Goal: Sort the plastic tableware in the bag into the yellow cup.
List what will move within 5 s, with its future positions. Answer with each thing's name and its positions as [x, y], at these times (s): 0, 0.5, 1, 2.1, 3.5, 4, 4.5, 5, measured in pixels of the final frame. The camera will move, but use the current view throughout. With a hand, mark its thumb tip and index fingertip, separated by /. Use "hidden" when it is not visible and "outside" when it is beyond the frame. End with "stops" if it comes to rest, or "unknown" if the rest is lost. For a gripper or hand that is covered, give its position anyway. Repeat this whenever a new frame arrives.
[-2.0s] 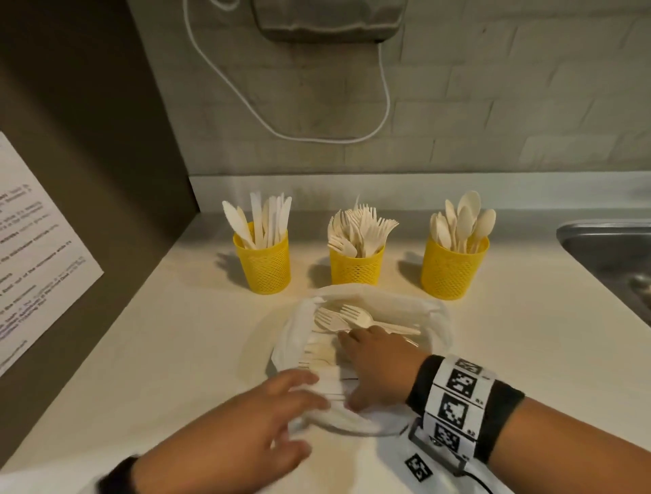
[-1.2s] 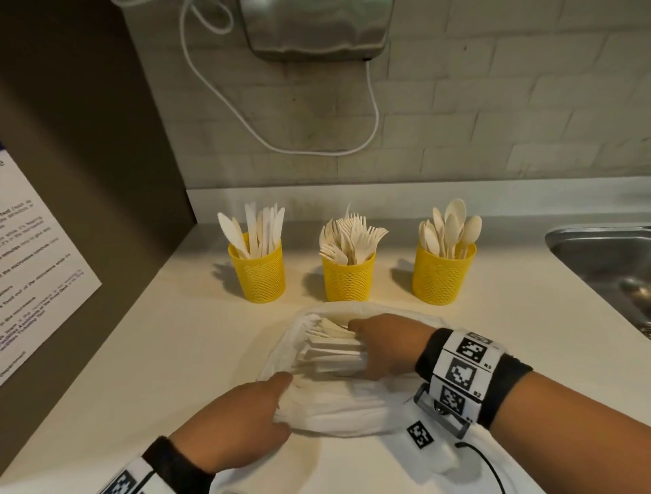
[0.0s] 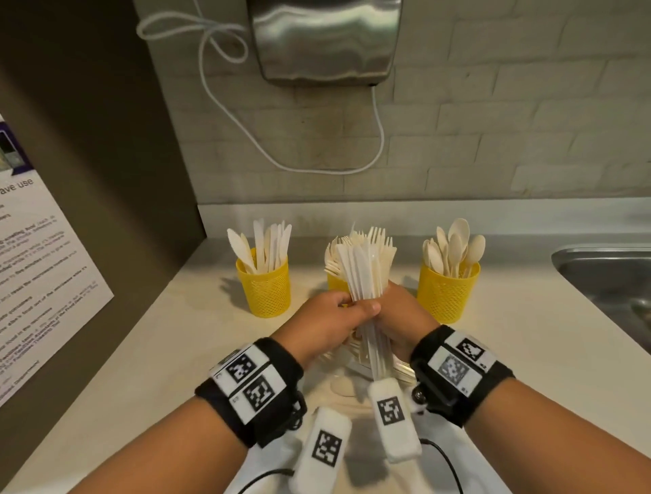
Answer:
large bunch of plastic cutlery: [369, 295] [368, 311] [387, 291] [374, 300] [382, 295] [375, 297] [376, 309] [399, 286]
bunch of white plastic knives: hidden [355, 306] [275, 213] hidden hidden hidden hidden hidden
few cream plastic knives: hidden hidden hidden hidden hidden [370, 297] [364, 314] [262, 200]
left hand: [379, 301]/[374, 306] [361, 299]/[362, 301] [282, 199]/[280, 204] [370, 286]/[368, 282] [394, 296]/[380, 294] [373, 288]/[373, 288] [366, 289]/[371, 294] [256, 189]/[241, 155]
right hand: [349, 299]/[341, 304] [345, 320]/[336, 308] [369, 291]/[365, 282] [356, 304]/[346, 281] [363, 302]/[359, 293] [364, 315]/[348, 281] [366, 295]/[348, 285] [389, 284]/[380, 275]

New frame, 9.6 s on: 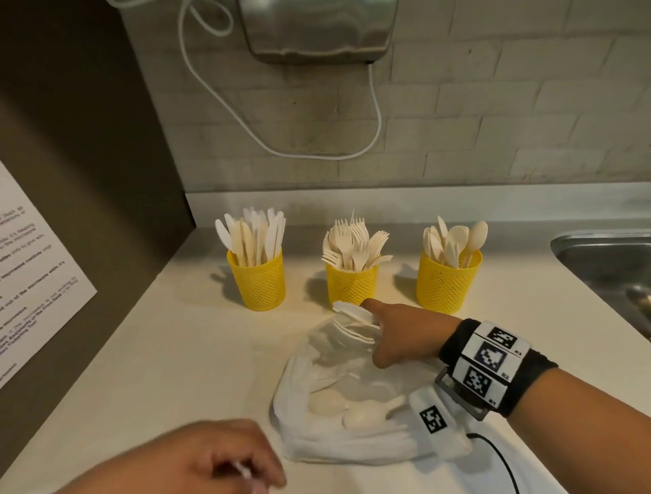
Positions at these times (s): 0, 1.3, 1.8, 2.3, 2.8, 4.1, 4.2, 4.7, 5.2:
small bunch of mixed plastic cutlery: hidden [392, 317] [533, 297] [509, 312] [421, 302] [432, 303] [431, 304] [403, 303] [423, 304]
plastic spoon: hidden [367, 291] [426, 193] [456, 238] hidden hidden hidden hidden hidden
few plastic forks: hidden hidden hidden hidden [398, 306] [361, 246] [361, 245] hidden hidden
white plastic fork: hidden hidden hidden hidden hidden hidden hidden [404, 292] [351, 202]

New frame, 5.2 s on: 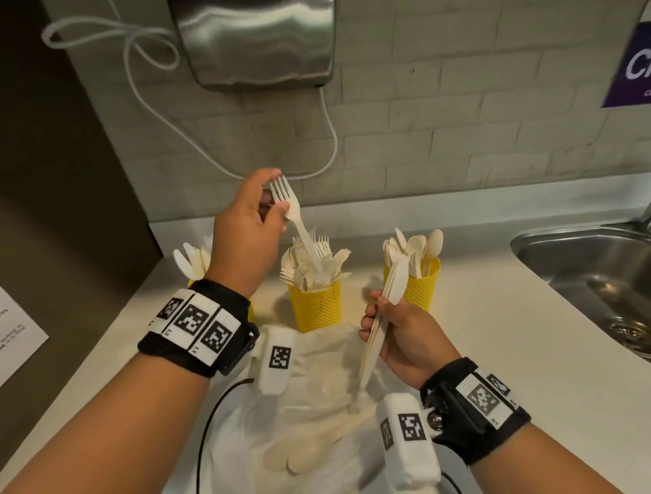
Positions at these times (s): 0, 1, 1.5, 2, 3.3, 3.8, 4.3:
white plastic bag: [315, 418] [315, 418] [315, 418] [315, 418] [320, 434] [299, 414] [299, 414]
few plastic spoons: [315, 446] hidden hidden hidden [380, 338] [346, 308] [369, 292]
white plastic knife: hidden hidden hidden hidden [365, 320] [326, 295] [172, 223]

